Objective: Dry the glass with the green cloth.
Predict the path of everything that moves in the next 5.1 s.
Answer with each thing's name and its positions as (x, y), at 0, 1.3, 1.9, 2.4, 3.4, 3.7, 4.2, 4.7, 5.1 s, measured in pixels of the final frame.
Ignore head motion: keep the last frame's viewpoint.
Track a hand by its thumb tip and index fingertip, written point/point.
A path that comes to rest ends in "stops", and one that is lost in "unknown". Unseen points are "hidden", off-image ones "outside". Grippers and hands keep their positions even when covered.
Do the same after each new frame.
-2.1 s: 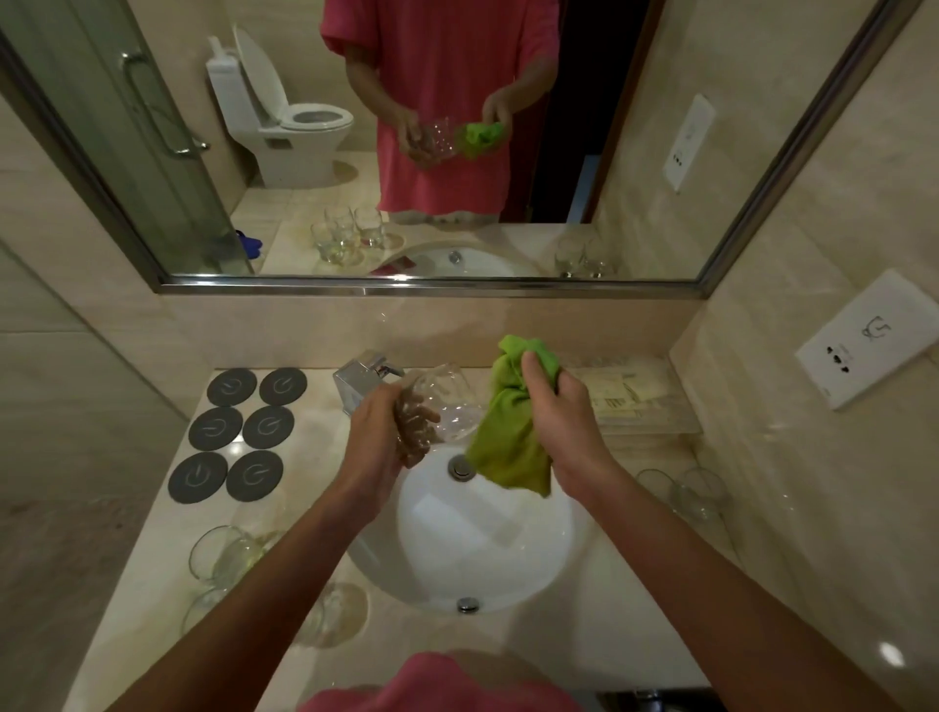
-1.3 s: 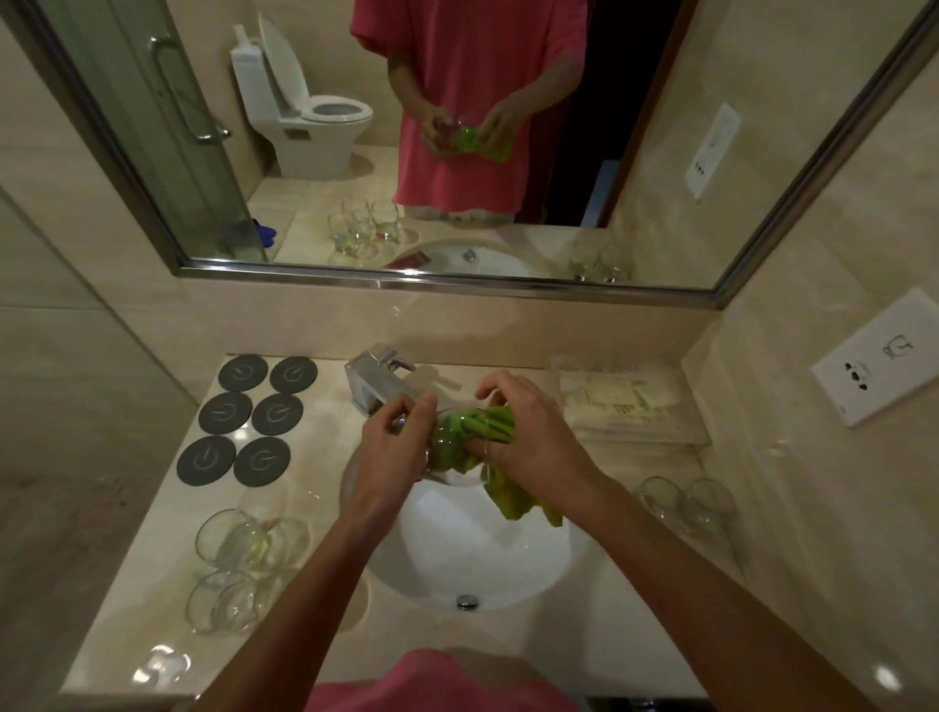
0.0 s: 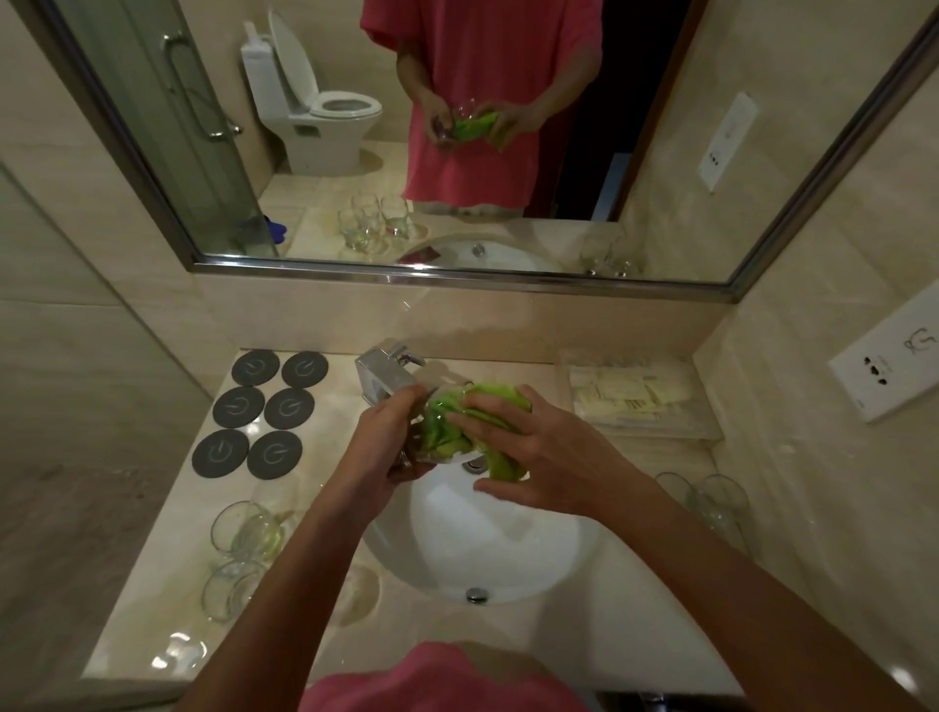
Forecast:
green cloth: (469, 421) (482, 447) (459, 412) (485, 405) (500, 357) (504, 371) (504, 408) (521, 412) (526, 412)
clear drinking glass: (443, 423) (457, 444) (438, 424) (432, 427) (443, 326) (451, 334) (480, 384) (490, 386) (477, 386)
left hand: (428, 385)/(445, 402) (480, 495)/(487, 407) (467, 458)/(448, 379) (468, 457)/(454, 383) (479, 313)/(441, 306) (505, 348)/(454, 320) (506, 422)/(499, 321) (518, 423)/(494, 332) (512, 423)/(490, 339)
right hand: (475, 475)/(453, 407) (505, 464)/(478, 449) (491, 436)/(451, 415) (507, 412)/(471, 370) (517, 352)/(486, 337) (517, 361)/(490, 346) (513, 389)/(492, 382) (527, 390)/(504, 385) (530, 388)/(516, 386)

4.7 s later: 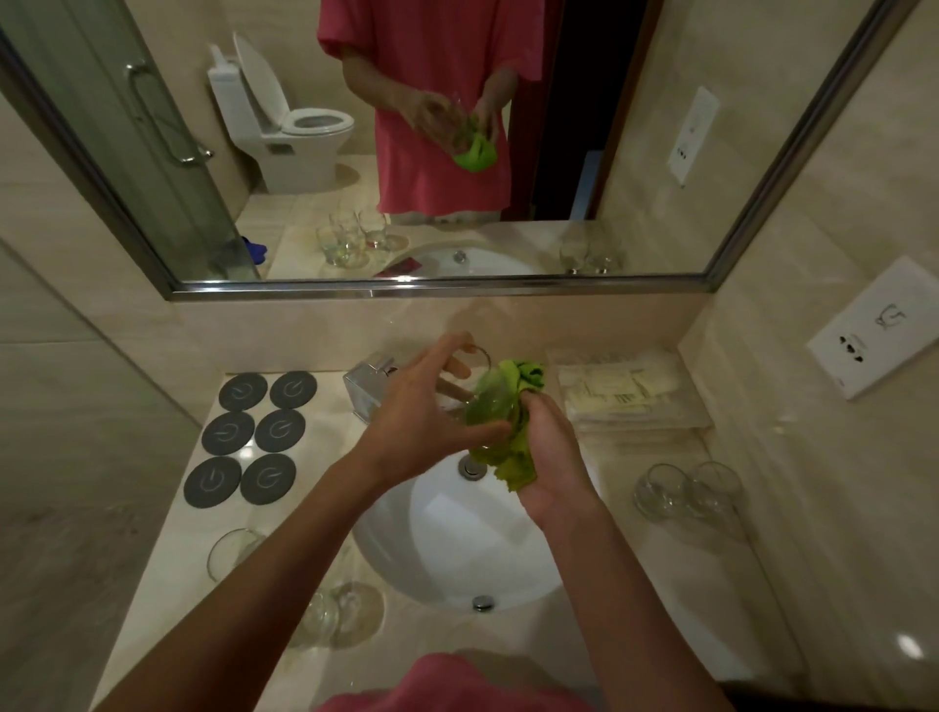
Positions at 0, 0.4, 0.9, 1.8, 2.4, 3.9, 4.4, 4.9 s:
green cloth: (511, 417) (516, 417) (463, 347) (491, 390) (525, 413) (858, 620) (831, 601) (673, 502)
clear drinking glass: (477, 393) (465, 394) (425, 382) (449, 378) (463, 394) (730, 537) stops
left hand: (508, 428)/(477, 340) (502, 428)/(473, 347) (448, 339)/(438, 362) (481, 352)/(459, 358) (507, 412)/(456, 357) (712, 566)/(761, 529) (714, 563)/(764, 520) (580, 476)/(588, 452)
right hand: (515, 395)/(492, 391) (517, 392)/(504, 391) (472, 389)/(470, 341) (498, 361)/(498, 348) (520, 381)/(520, 396) (883, 598)/(862, 610) (870, 584)/(869, 607) (693, 471)/(695, 481)

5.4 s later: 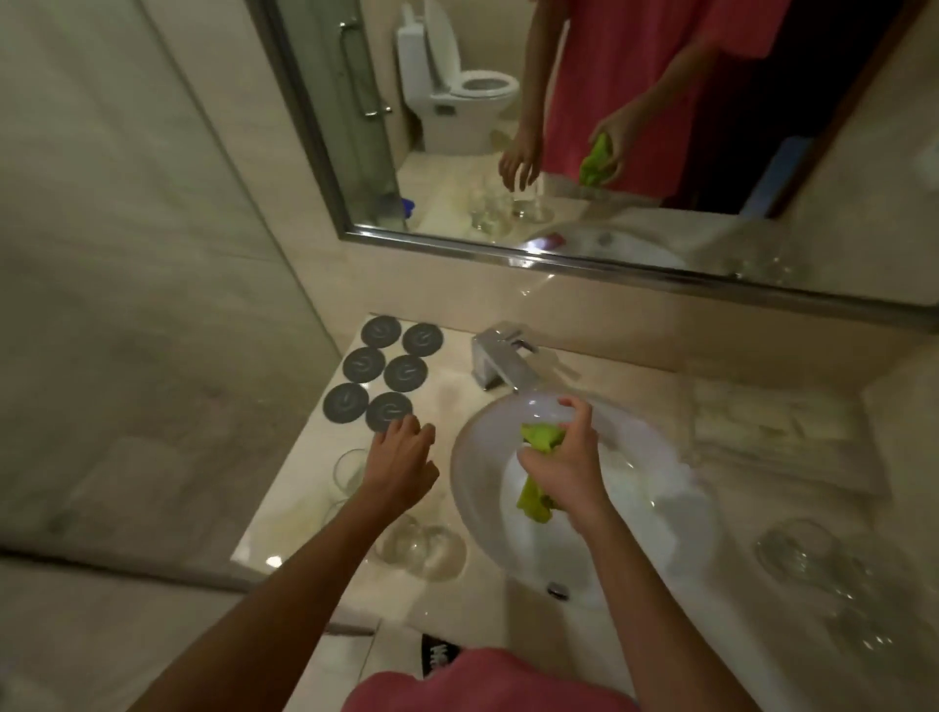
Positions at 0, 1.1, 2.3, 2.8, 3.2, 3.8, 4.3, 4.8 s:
green cloth: (538, 464) (525, 447) (632, 466) (637, 455) (616, 526) (594, 429) (592, 436) (590, 415)
clear drinking glass: (357, 473) (415, 438) (560, 429) (562, 427) (557, 437) (560, 426) (568, 412) (563, 415)
left hand: (434, 461)/(430, 437) (438, 448)/(419, 416) (575, 414)/(549, 387) (578, 408)/(550, 387) (567, 413)/(545, 400) (565, 382)/(557, 396) (588, 381)/(583, 386) (557, 371)/(575, 399)
right hand: (529, 452)/(551, 399) (523, 434)/(533, 427) (660, 450)/(637, 461) (708, 421)/(671, 454) (683, 432)/(668, 478) (640, 402)/(602, 407) (616, 384)/(603, 388) (603, 386)/(601, 385)

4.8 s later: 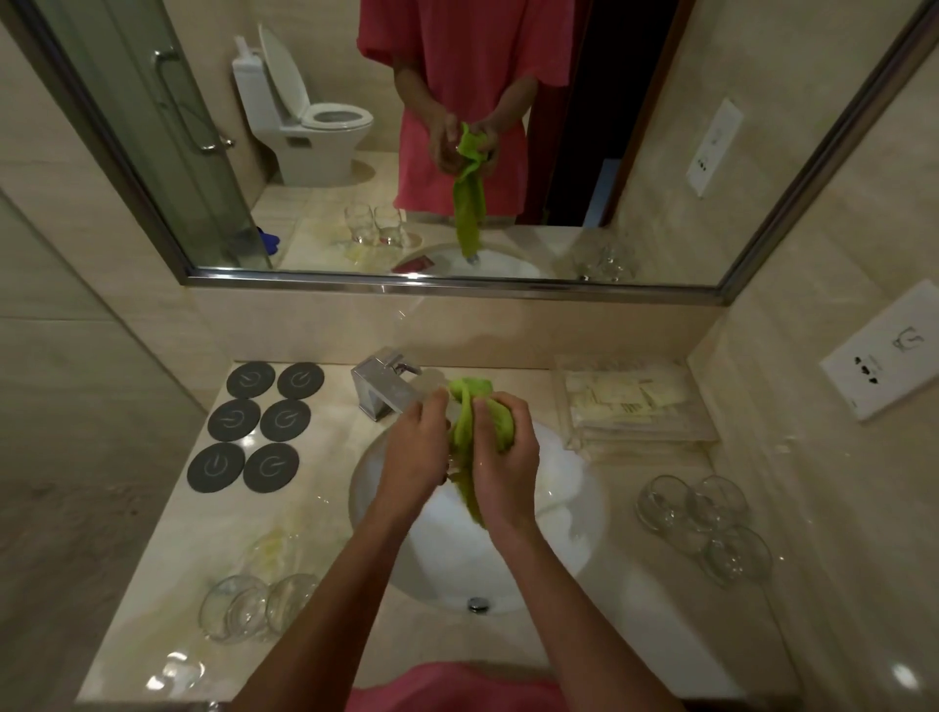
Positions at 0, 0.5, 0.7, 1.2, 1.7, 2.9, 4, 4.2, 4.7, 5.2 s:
green cloth: (472, 426) (462, 431) (469, 468) (477, 473) (470, 391) (468, 463) (481, 393) (476, 413) (476, 426) (484, 442)
clear drinking glass: (450, 430) (444, 430) (462, 427) (469, 418) (455, 421) (466, 405) (453, 418) (449, 428) (452, 414) (464, 410)
left hand: (437, 389)/(460, 412) (429, 376)/(459, 401) (449, 369)/(453, 401) (461, 380)/(462, 399) (456, 374)/(494, 430) (466, 372)/(457, 398) (445, 364)/(470, 394) (457, 378)/(478, 409) (437, 361)/(448, 401) (480, 380)/(491, 392)
right hand: (479, 395)/(479, 394) (460, 383)/(468, 381) (479, 375)/(464, 389) (491, 379)/(483, 391) (468, 377)/(474, 360) (487, 371)/(472, 383) (483, 392)/(488, 370) (486, 414)/(493, 370) (499, 391)/(482, 372) (502, 384)/(486, 365)

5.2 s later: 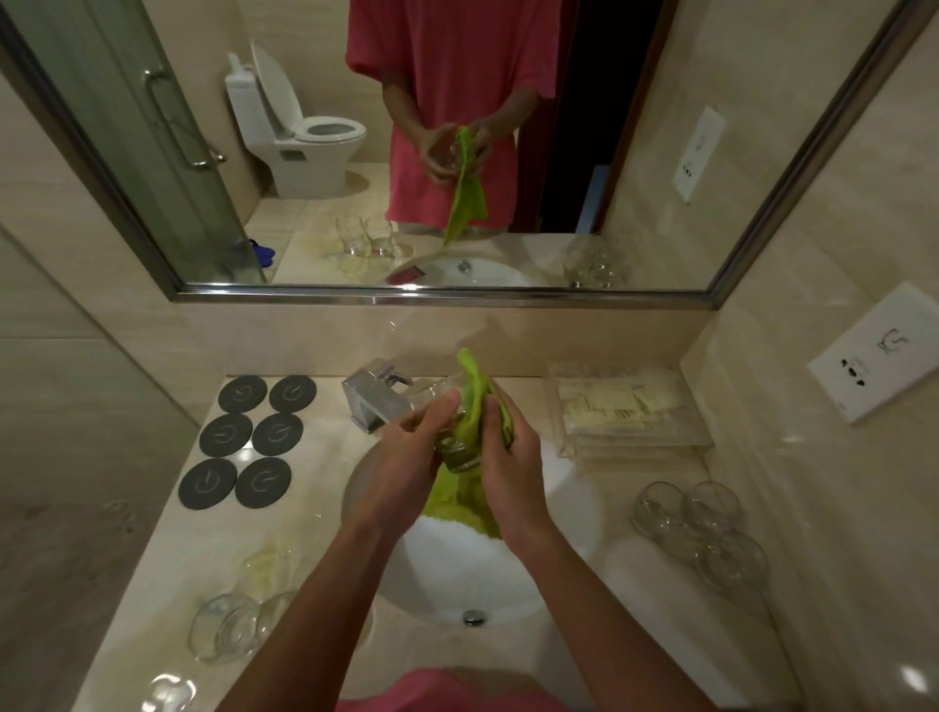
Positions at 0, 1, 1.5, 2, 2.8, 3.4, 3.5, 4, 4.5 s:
green cloth: (469, 455) (489, 454) (473, 474) (468, 448) (465, 445) (458, 440) (463, 445) (455, 437) (471, 461)
clear drinking glass: (449, 423) (463, 453) (457, 440) (443, 443) (449, 443) (423, 447) (426, 438) (425, 444) (434, 449)
left hand: (463, 393)/(476, 404) (444, 417)/(466, 447) (431, 396)/(440, 418) (414, 391)/(435, 417) (435, 391)/(446, 410) (421, 376)/(448, 427) (422, 373)/(449, 425) (428, 405)/(436, 433) (430, 384)/(442, 412)
right hand: (486, 396)/(471, 377) (498, 394)/(459, 403) (475, 403)/(462, 389) (469, 391)/(451, 370) (463, 393)/(464, 395) (437, 419)/(458, 402) (454, 398)/(466, 398) (432, 426)/(459, 401) (454, 399)/(458, 393)

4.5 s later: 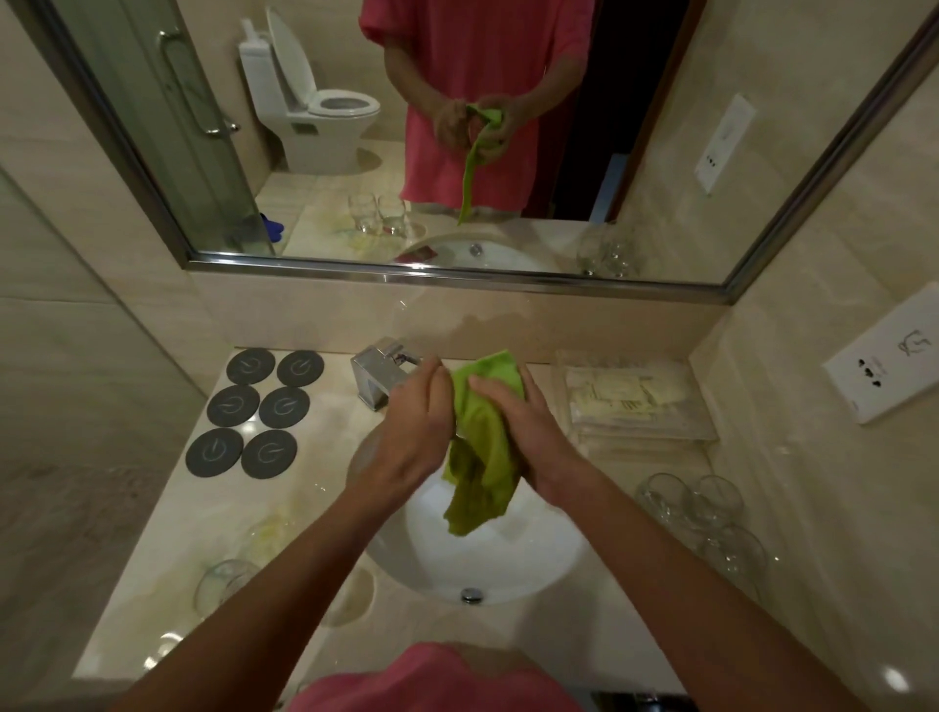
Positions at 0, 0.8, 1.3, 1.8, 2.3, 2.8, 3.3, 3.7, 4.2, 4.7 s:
green cloth: (481, 440) (486, 413) (488, 416) (481, 416) (494, 426) (507, 443) (508, 434) (485, 399) (491, 423) (475, 441)
clear drinking glass: (444, 427) (457, 435) (458, 434) (455, 430) (460, 428) (459, 450) (452, 428) (461, 420) (482, 442) (481, 476)
left hand: (444, 362)/(454, 390) (445, 381)/(465, 410) (451, 376)/(483, 399) (439, 371)/(456, 397) (464, 366)/(464, 400) (486, 484)/(481, 414) (496, 459)/(473, 392) (485, 454)/(462, 377) (496, 479)/(490, 399) (466, 522)/(501, 440)
right hand: (467, 377)/(471, 372) (479, 368)/(480, 374) (487, 366)/(488, 374) (482, 355)/(479, 361) (494, 353)/(475, 368) (507, 374)/(480, 400) (478, 392)/(485, 413) (466, 403)/(492, 361) (485, 422)/(515, 414) (478, 427)/(490, 423)

